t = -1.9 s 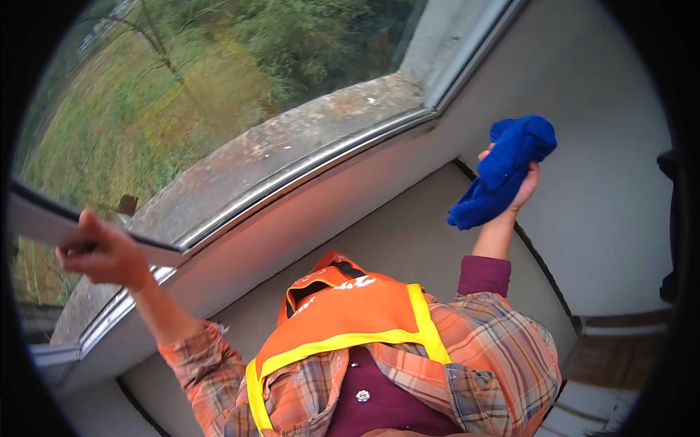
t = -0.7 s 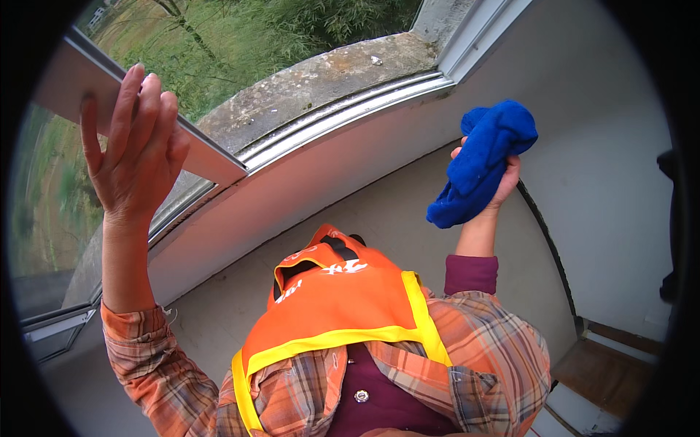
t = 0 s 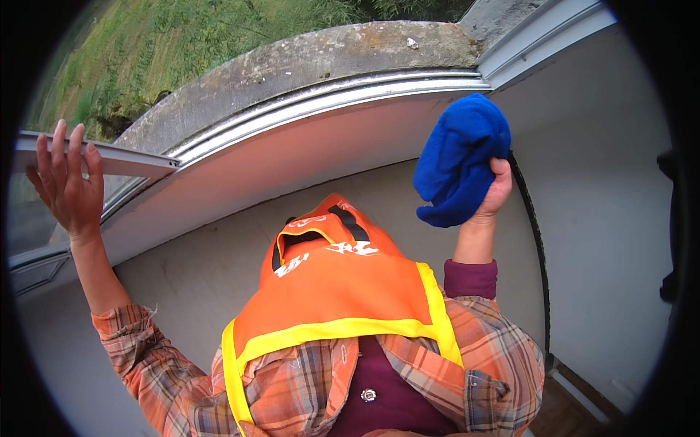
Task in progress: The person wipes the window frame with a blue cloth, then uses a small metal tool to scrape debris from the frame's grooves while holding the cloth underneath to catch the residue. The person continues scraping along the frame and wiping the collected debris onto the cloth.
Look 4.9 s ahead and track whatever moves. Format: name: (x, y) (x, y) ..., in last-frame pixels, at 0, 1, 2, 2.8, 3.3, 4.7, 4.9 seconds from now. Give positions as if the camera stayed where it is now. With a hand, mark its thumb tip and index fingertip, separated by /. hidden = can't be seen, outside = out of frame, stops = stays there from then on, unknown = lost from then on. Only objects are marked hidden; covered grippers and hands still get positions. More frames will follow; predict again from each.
blue cloth: (464, 158) (265, 192) (287, 179) (255, 198) (268, 206) (242, 225) (232, 213)
sliding window sash: (49, 180) (80, 190) stops
left hand: (85, 143)/(81, 124) (215, 227)/(209, 224) (229, 240)/(225, 228) (213, 257)/(220, 253) (248, 253)/(253, 235) (196, 276)/(196, 273) (180, 270)/(185, 254)
right hand: (495, 160)/(473, 127) (335, 155)/(319, 121) (392, 145)/(367, 129) (299, 187)/(268, 193) (294, 182)/(270, 190) (298, 173)/(263, 171) (319, 157)/(276, 149)

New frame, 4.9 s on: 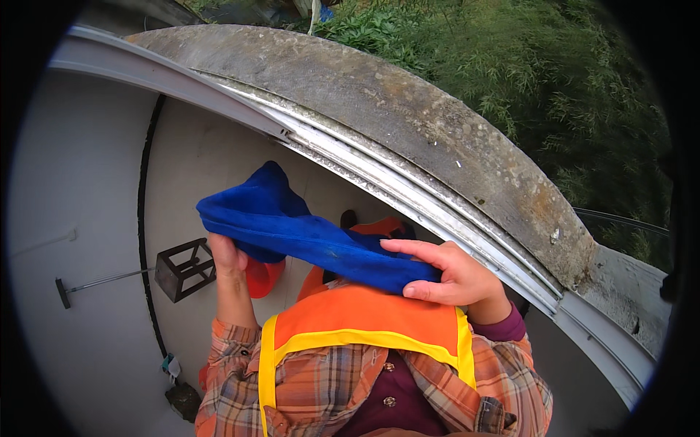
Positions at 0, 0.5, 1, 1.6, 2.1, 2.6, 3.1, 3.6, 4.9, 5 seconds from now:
blue cloth: (301, 233) (357, 230) (417, 217) (428, 219) (473, 215) (506, 244) (398, 162) (523, 257) (470, 204) (474, 211)
left hand: (215, 212)/(230, 200) (292, 161)/(286, 147) (300, 150)/(283, 148) (299, 141)/(289, 127) (319, 141)/(304, 134) (475, 251)/(463, 238) (327, 125)/(322, 109) (497, 264)/(491, 255) (429, 206)/(429, 183) (426, 204)/(427, 182)
right hand: (408, 291)/(386, 245) (440, 314)/(426, 267) (508, 292)/(528, 239) (529, 261)/(534, 257) (526, 274)/(542, 265) (546, 275)/(548, 283) (393, 200)/(418, 200) (549, 278)/(555, 281) (445, 234)/(461, 241) (473, 244)/(485, 249)

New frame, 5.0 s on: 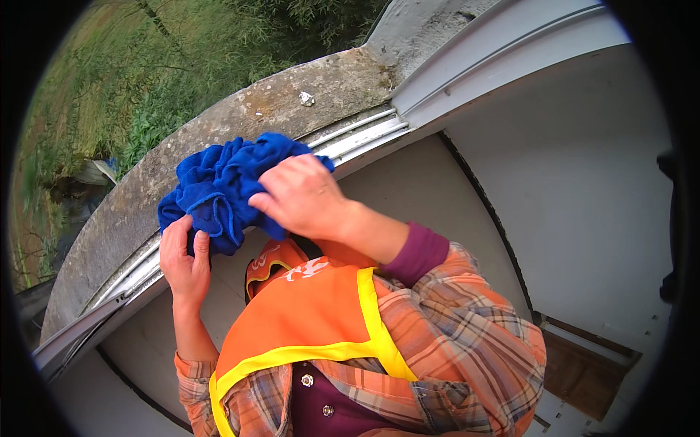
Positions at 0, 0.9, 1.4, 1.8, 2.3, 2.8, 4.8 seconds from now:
blue cloth: (230, 186) (284, 163) (280, 167) (256, 174) (279, 164) (281, 162) (331, 200)
left hand: (203, 228)/(191, 217) (208, 225)/(196, 213) (209, 226)/(198, 212) (209, 223)/(197, 210) (208, 224)/(198, 210) (208, 223)/(198, 209) (312, 246)/(317, 239)
right hand: (254, 202)/(271, 189) (371, 145)/(378, 132) (364, 148)/(378, 140) (272, 208)/(297, 192) (354, 141)/(383, 125) (344, 126)/(376, 122) (374, 174)/(359, 170)

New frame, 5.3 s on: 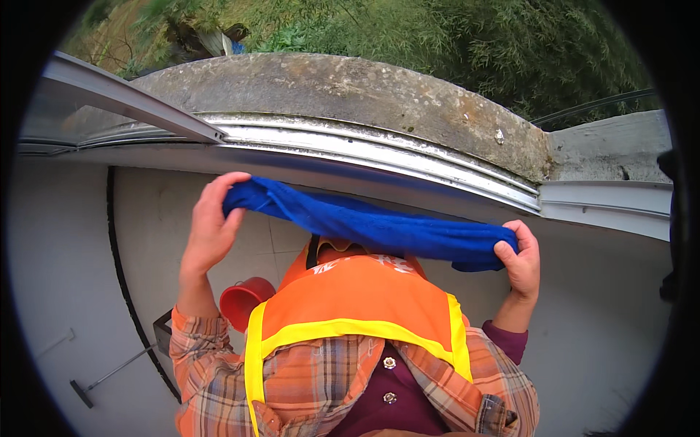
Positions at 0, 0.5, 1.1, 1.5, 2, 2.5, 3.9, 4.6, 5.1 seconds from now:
blue cloth: (370, 226) (386, 162) (396, 153) (448, 169) (342, 144) (432, 169) (372, 151) (350, 150) (183, 168)
left hand: (238, 210)/(243, 179) (218, 139)/(203, 120) (318, 135)/(294, 120) (440, 187)/(428, 152) (270, 128)/(264, 118) (406, 187)/(394, 156) (269, 152)/(267, 127) (280, 157)/(272, 155) (184, 229)/(185, 219)
right hand: (497, 241)/(500, 237) (540, 201)/(563, 186) (489, 183)/(497, 173) (500, 180)/(513, 176) (365, 167)/(386, 149) (467, 176)/(478, 184) (501, 198)/(502, 176) (457, 163)/(451, 152) (95, 111)/(112, 74)

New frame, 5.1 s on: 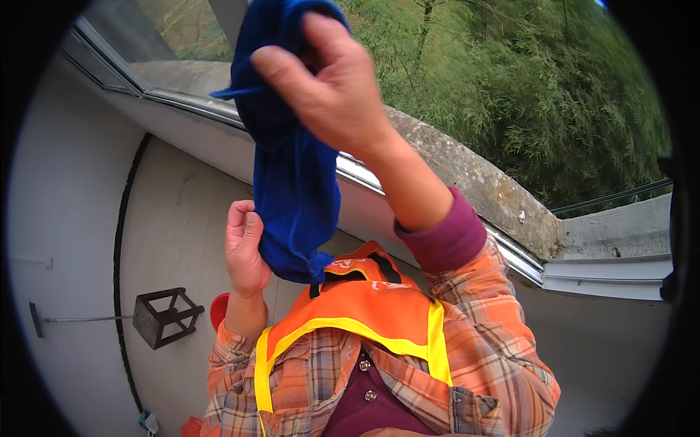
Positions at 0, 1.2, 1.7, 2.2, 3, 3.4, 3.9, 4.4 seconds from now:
blue cloth: (293, 158) (307, 169) outside outside (303, 139) (280, 215) (286, 258) (360, 228)
left hand: (253, 212)/(256, 205) (277, 220)/(278, 218) (167, 103)/(193, 36) (268, 130)/(286, 87) (239, 254)/(238, 221) (202, 254)/(220, 227) (215, 242)/(223, 235) (207, 205)/(212, 194)
right hand: (256, 65)/(279, 47) (264, 105)/(291, 67) unknown

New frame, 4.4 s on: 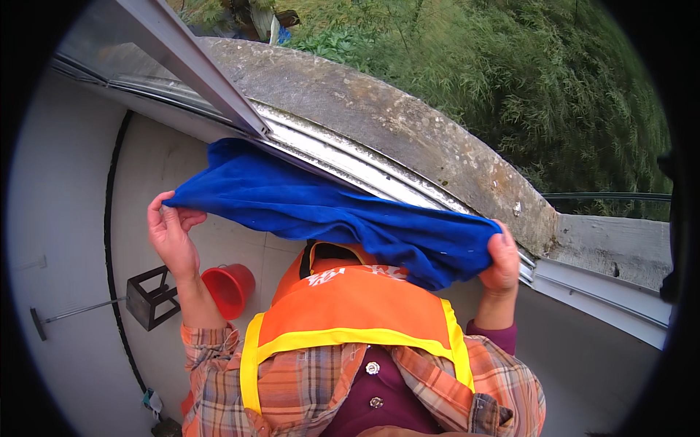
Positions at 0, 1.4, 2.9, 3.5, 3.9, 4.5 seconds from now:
blue cloth: (334, 213) (409, 175) stops
left hand: (167, 202)/(171, 190) (335, 234)/(338, 228) (345, 243)/(349, 232) (339, 240)/(335, 230) (346, 244)/(336, 238) (356, 241)/(345, 239)
right hand: (496, 239)/(481, 216) (319, 255)/(315, 243) (331, 257)/(328, 252) (346, 239)/(344, 231) (359, 275)/(354, 260) (342, 248)/(339, 245)

